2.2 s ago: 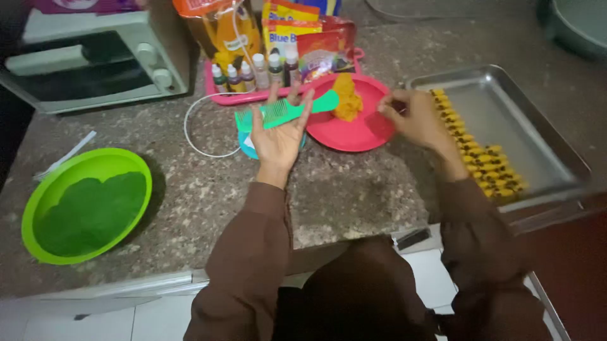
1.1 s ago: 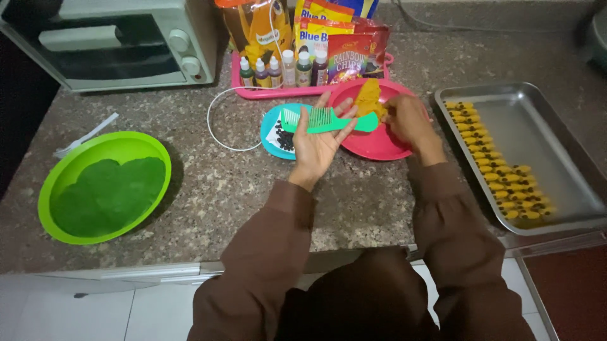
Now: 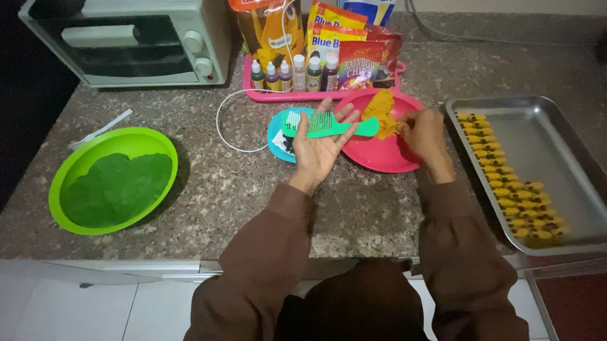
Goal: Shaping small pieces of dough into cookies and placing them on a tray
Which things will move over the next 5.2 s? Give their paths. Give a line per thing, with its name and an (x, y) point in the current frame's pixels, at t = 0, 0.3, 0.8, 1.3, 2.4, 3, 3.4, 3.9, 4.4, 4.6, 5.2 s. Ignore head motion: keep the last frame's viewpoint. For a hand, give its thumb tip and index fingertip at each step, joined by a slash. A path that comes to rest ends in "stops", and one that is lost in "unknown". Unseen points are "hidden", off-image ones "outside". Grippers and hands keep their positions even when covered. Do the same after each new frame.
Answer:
green plastic comb: (330, 126) (332, 124) (330, 126) (334, 124) (338, 122) (339, 122) (338, 123) (336, 121) (320, 117) (320, 118) (330, 119)
small piece of yellow dough: (401, 125) (409, 118) (408, 108) (324, 143) (326, 144) (325, 144) (325, 143) (324, 142) (316, 138) (316, 139) (325, 140)
left hand: (302, 111)/(330, 98) (304, 109)/(331, 96) (302, 109)/(330, 96) (305, 110)/(335, 95) (304, 110)/(333, 96) (304, 112)/(333, 97) (304, 113)/(332, 98) (303, 112)/(330, 96) (293, 111)/(316, 92) (293, 113)/(316, 93) (306, 108)/(333, 92)
right hand: (404, 126)/(399, 123) (407, 118)/(405, 113) (409, 110)/(405, 103) (328, 144)/(322, 140) (421, 114)/(420, 111) (409, 125)/(406, 117) (401, 121)/(395, 115) (386, 111)/(391, 104) (344, 142)/(343, 133) (339, 144)/(338, 135) (326, 140)/(326, 136)

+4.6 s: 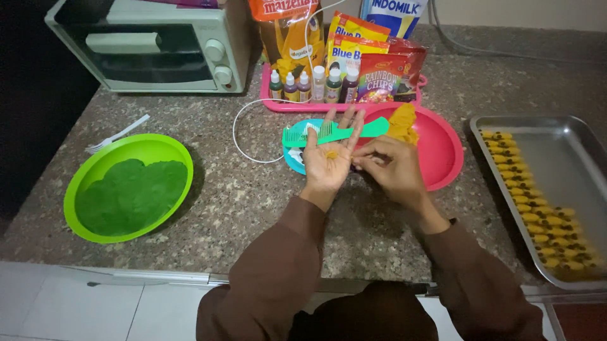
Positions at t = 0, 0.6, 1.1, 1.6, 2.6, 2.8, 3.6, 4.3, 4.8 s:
green plastic comb: (336, 133) (346, 134) (351, 135) (342, 133) (341, 131) (345, 132) (361, 141) (356, 137) (351, 140)
small piece of yellow dough: (331, 154) (341, 157) (344, 157) (338, 155) (340, 156) (339, 159) (348, 163) (359, 168) (356, 165)
left hand: (308, 127)/(333, 108) (322, 123)/(350, 107) (327, 122)/(355, 108) (319, 120)/(345, 107) (324, 120)/(350, 105) (326, 120)/(353, 105) (344, 115)/(375, 104) (328, 120)/(363, 108) (337, 128)/(370, 114)
right hand: (355, 162)/(355, 153) (343, 158)/(343, 154) (345, 162)/(345, 158) (420, 137)/(416, 130) (359, 149)/(355, 142) (342, 161)/(341, 155) (301, 164)/(292, 111) (360, 118)/(356, 73) (377, 108)/(370, 79)

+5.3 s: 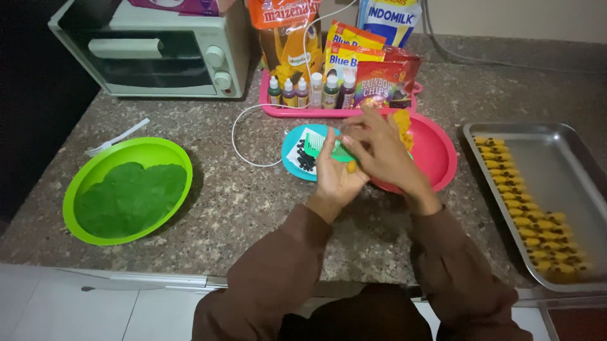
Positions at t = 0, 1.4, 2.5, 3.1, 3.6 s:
green plastic comb: (343, 150) (367, 144) (363, 144) (358, 142) (358, 141)
small piece of yellow dough: (351, 167) (338, 159) (334, 159) stops
left hand: (329, 127)/(361, 133) (317, 126)/(346, 109) (313, 128)/(339, 112) stops
right hand: (342, 142)/(344, 144) (423, 145)/(427, 144) (419, 150)/(416, 149) (340, 158)/(336, 153) (337, 163)/(339, 158)

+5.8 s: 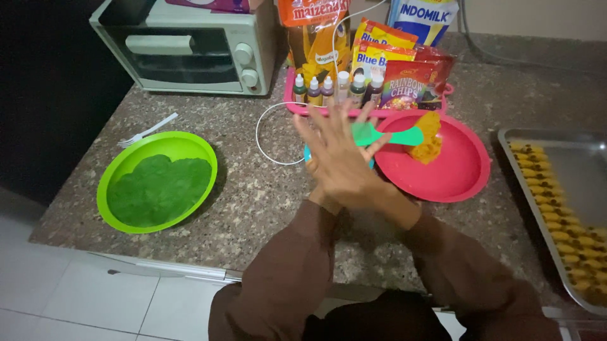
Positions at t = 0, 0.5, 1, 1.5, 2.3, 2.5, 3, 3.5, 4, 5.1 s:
green plastic comb: (373, 136) (391, 142) (400, 152) (410, 166) (384, 139) (383, 139) (385, 141) (402, 158) (393, 148) (324, 125)
small piece of yellow dough: hidden hidden hidden hidden (344, 128) (345, 130) (351, 141) (359, 140) (367, 138) (295, 122)
left hand: (313, 158)/(332, 108) (322, 119)/(354, 102) (326, 120)/(354, 97) (358, 128)/(394, 115) (333, 118)/(360, 110) (328, 119)/(348, 120) (331, 116)/(355, 112) (359, 125)/(393, 121) (352, 124)/(379, 111) (278, 113)/(302, 97)
right hand: (301, 160)/(295, 116) (323, 136)/(321, 94) (334, 124)/(334, 85) (362, 103)/(363, 67) (343, 134)/(344, 114) (340, 140)/(336, 127) (346, 117)/(342, 109) (363, 98)/(365, 96) (384, 110)/(380, 96) (382, 138)/(373, 150)

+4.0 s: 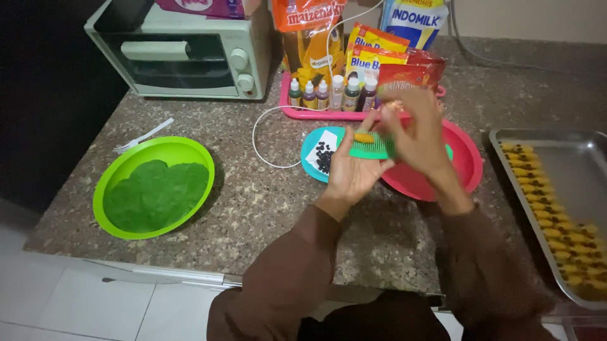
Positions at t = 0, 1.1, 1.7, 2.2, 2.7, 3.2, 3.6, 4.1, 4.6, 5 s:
green plastic comb: (391, 148) (322, 125) (318, 124) (340, 140) (366, 164) (364, 162) (345, 148) (312, 122) (315, 123) (324, 126)
small piece of yellow dough: (364, 138) (293, 123) (289, 125) (319, 133) (345, 146) (342, 145) (330, 135) (283, 124) (286, 124) (294, 125)
left hand: (350, 124)/(376, 111) (276, 115)/(300, 98) (272, 117)/(293, 99) (303, 118)/(331, 104) (338, 132)/(365, 133) (335, 127)/(363, 129) (320, 123)/(345, 115) (266, 119)/(288, 100) (270, 118)/(290, 99) (279, 119)/(302, 102)
right hand: (382, 110)/(378, 96) (380, 137)/(371, 150) (339, 157)/(339, 158) (344, 141)/(346, 134) (343, 141)/(345, 138) (340, 147)/(341, 143) (347, 140)/(343, 133) (340, 164)/(339, 166) (337, 171)/(337, 172) (335, 154)/(334, 148)

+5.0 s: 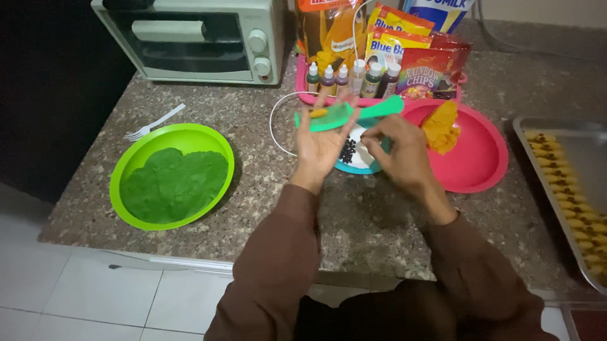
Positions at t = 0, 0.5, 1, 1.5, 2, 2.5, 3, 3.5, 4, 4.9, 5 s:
green plastic comb: (349, 115) (391, 141) (394, 142) (397, 142) (438, 151) (574, 226) (562, 230) (565, 227) (576, 228) (421, 111) (421, 110)
small piece of yellow dough: (318, 114) (363, 129) (370, 133) (368, 130) (430, 127) outside outside outside stops
left hand: (303, 107)/(326, 89) (352, 117)/(376, 106) (355, 114)/(381, 107) (352, 114)/(379, 107) (392, 123)/(421, 122) (568, 183)/(583, 183) (559, 189)/(579, 197) (560, 189)/(580, 198) (571, 184)/(598, 195) (388, 101)/(404, 84) (388, 102)/(405, 85)
right hand: (363, 144)/(363, 138) (361, 137)/(364, 137) (364, 138)/(366, 124) (369, 138)/(371, 120) (430, 135)/(433, 122) outside outside outside outside (448, 140)/(457, 124) (449, 142)/(457, 128)

